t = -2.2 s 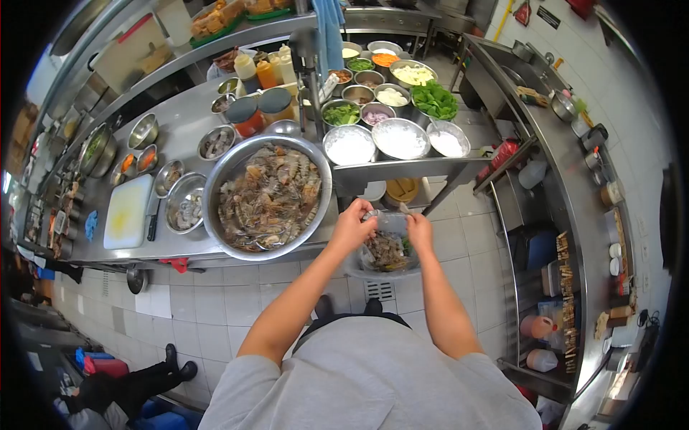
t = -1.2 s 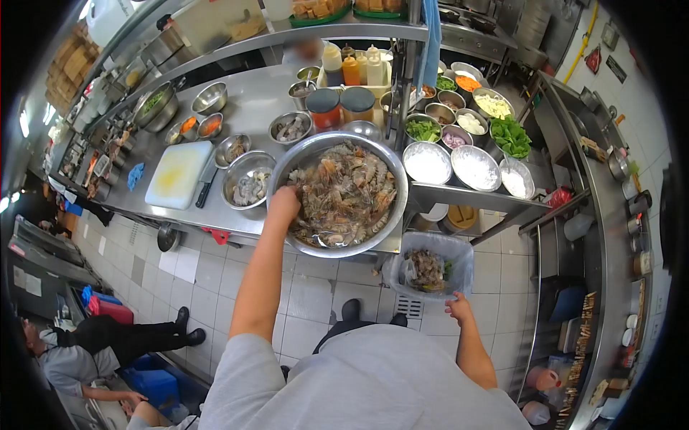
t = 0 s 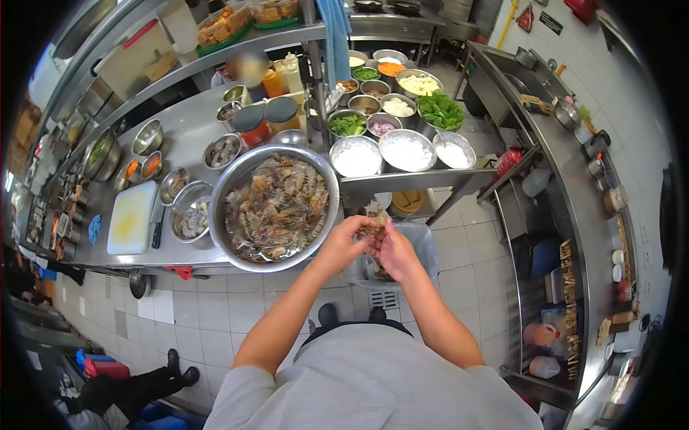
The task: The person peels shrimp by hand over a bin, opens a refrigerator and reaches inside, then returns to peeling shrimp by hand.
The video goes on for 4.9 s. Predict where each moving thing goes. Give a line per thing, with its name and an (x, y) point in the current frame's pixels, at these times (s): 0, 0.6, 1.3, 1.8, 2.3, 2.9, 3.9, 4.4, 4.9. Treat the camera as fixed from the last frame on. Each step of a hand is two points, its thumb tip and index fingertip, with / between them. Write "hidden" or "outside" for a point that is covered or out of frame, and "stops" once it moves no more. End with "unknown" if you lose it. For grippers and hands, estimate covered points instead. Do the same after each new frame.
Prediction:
raw shrimp: (372, 224) (401, 226) (399, 230) (397, 230) (387, 218) (385, 225) hidden hidden hidden
raw shrimp: hidden hidden hidden hidden hidden hidden hidden (232, 215) (249, 215)
left hand: (372, 239)/(374, 224) (389, 232)/(402, 211) (396, 236)/(398, 220) (397, 239)/(404, 224) (386, 215)/(382, 208) (382, 230)/(376, 226) (226, 222)/(223, 216) (232, 217)/(228, 210) (249, 203)/(252, 190)
right hand: (388, 220)/(372, 225) (401, 230)/(397, 230) (395, 231)/(399, 232) (405, 226)/(404, 227) (400, 228)/(392, 223) (396, 224)/(397, 224) (411, 276)/(416, 265) (404, 274)/(407, 264) (376, 234)/(377, 215)

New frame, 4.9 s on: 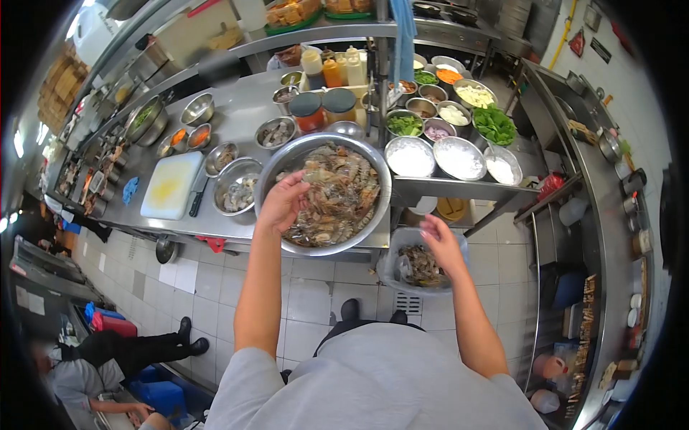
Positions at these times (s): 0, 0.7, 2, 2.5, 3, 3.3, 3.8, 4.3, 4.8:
raw shrimp: (303, 196) (439, 232) (435, 234) (431, 242) (433, 233) (436, 233) (435, 231) (436, 236) (434, 240)
left hand: (305, 184)/(309, 172) (431, 237)/(442, 222) (430, 243)/(438, 227) (430, 254)/(436, 240) (427, 239)/(426, 234) (431, 243)/(430, 239) (437, 238)/(437, 227) (434, 238)/(430, 231) (430, 244)/(425, 237)
right hand: (422, 235)/(426, 217) (436, 236)/(439, 241) (441, 233)/(441, 236) (456, 230)/(458, 226) (435, 244)/(433, 234) (440, 233)/(440, 232) (445, 243)/(441, 236) (441, 243)/(438, 246) (458, 246)/(459, 246)

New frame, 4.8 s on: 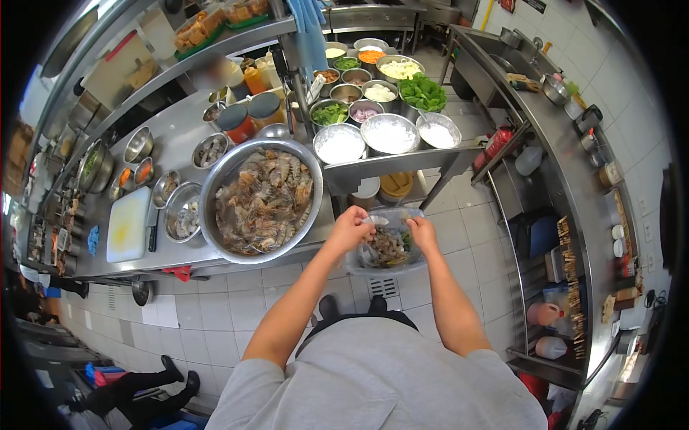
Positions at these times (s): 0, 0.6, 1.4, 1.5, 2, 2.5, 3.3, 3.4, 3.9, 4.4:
raw shrimp: (376, 220) (220, 194) hidden hidden hidden hidden hidden hidden hidden hidden
shrimp shell scrap: hidden hidden hidden (243, 207) (221, 210) (344, 216) hidden hidden hidden hidden
left hand: (372, 225)/(367, 219) (221, 203)/(219, 197) (240, 206)/(234, 194) (245, 212)/(241, 202) (222, 201)/(218, 198) (352, 225)/(353, 200) (262, 211)/(255, 211) (251, 210)/(246, 210) (333, 206)/(331, 191) (294, 213)/(291, 205)
right hand: (407, 220)/(409, 220) (407, 240)/(408, 237) (392, 252)/(393, 245) (395, 254)/(395, 249) (388, 250)/(388, 244) (386, 248)/(384, 243) (401, 262)/(401, 257) (402, 262)/(401, 258) (406, 268)/(405, 265) (415, 273)/(414, 270)

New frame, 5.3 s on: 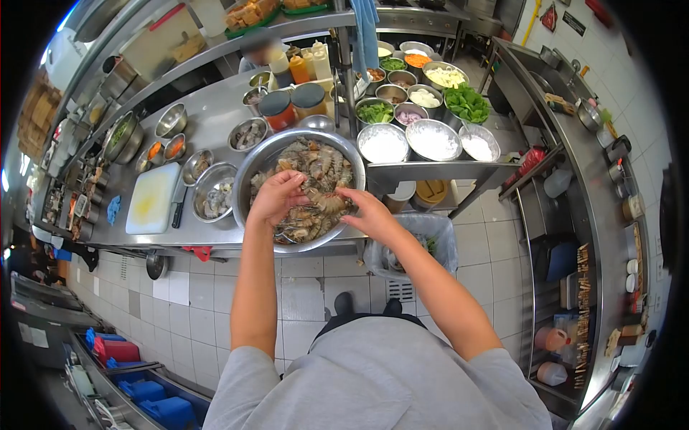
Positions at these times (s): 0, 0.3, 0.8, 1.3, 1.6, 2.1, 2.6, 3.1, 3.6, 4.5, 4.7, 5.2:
raw shrimp: (332, 202) (332, 200) (392, 207) (419, 218) (416, 218) (416, 219) (417, 219) (408, 216) (418, 220) (414, 221) (411, 212) (411, 210)
left hand: (300, 177)/(302, 179) (297, 184)/(303, 184) (381, 213)/(383, 197) (411, 227)/(418, 205) (410, 226)/(413, 207) (410, 226)/(412, 214) (414, 230)/(423, 220) (410, 229)/(415, 217) (410, 222)/(412, 222) (412, 214)/(413, 211) (408, 205)/(408, 202) (409, 212)/(413, 214)
right hand: (345, 216)/(342, 188) (341, 214)/(336, 197) (391, 214)/(389, 211) (419, 223)/(417, 219) (415, 223)/(415, 222) (413, 223)/(416, 223) (425, 216)/(421, 219) (435, 222)/(436, 212) (420, 226)/(420, 208) (420, 213)/(417, 216) (419, 213)/(419, 214) (415, 217)/(417, 215)

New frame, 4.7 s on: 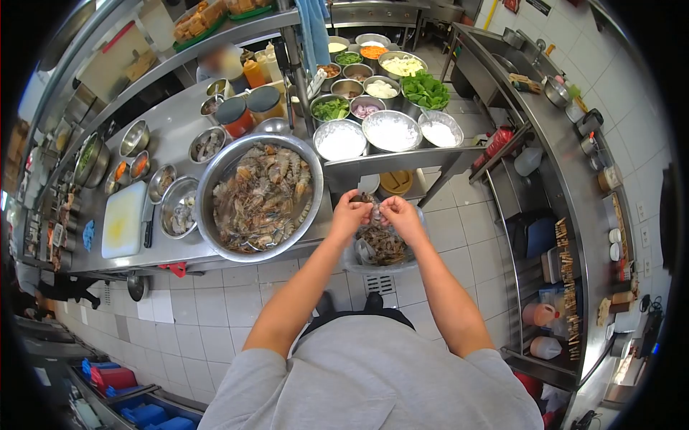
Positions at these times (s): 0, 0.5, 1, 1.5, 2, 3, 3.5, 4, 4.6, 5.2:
raw shrimp: (372, 207) (373, 205) (369, 202) (362, 203) (364, 203) (372, 208) (369, 210) (370, 218) (340, 208) (264, 194)
left hand: (369, 200)/(368, 197) (371, 207)/(375, 208) (367, 202)/(372, 201) (349, 192)/(358, 190) (362, 197)/(368, 196) (362, 197)/(369, 193) (368, 215)/(367, 205) (370, 230)/(374, 209) (332, 198)/(336, 189) (251, 185)/(254, 177)
right hand: (381, 207)/(381, 208) (379, 212)/(381, 209) (370, 219)/(378, 217) (390, 225)/(395, 215) (370, 221)/(377, 216) (386, 209)/(380, 208) (384, 207)/(379, 195) (377, 227)/(377, 225) (390, 220)/(388, 214) (322, 218)/(322, 216)

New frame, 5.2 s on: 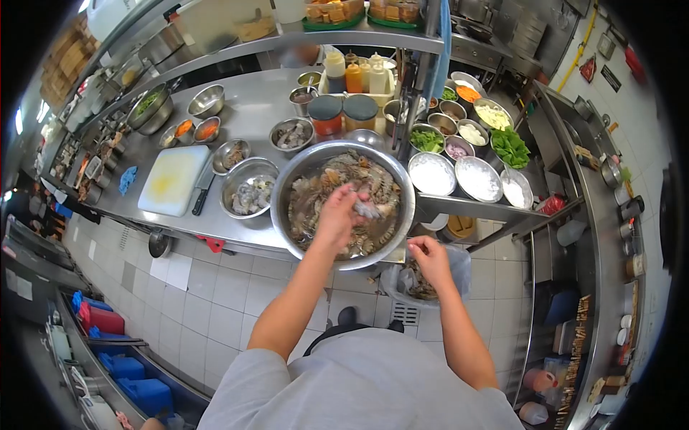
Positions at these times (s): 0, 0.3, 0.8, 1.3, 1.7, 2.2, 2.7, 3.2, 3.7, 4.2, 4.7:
raw shrimp: (365, 207) (295, 128) hidden hidden hidden hidden hidden hidden hidden hidden hidden
raw shrimp: hidden hidden hidden hidden (361, 195) (421, 213) (454, 242) (457, 249) (453, 258) (455, 247) (453, 256)
left hand: (356, 195)/(358, 187) (290, 129)/(287, 122) (321, 213)/(323, 195) (343, 195)/(348, 185) (349, 201)/(350, 192) (407, 216)/(423, 199) (450, 249)/(454, 234) (449, 254)/(453, 240) (453, 273)/(458, 264) (453, 243)/(449, 240) (451, 264)/(448, 250)
right hand: (411, 247)/(410, 244) (406, 249)/(404, 247) (367, 226)/(368, 226) (367, 235)/(367, 236) (364, 210)/(368, 191) (417, 219)/(419, 226) (453, 244)/(453, 245) (454, 250)/(454, 250) (465, 249)/(463, 242) (464, 253)/(457, 249) (459, 255)/(462, 256)

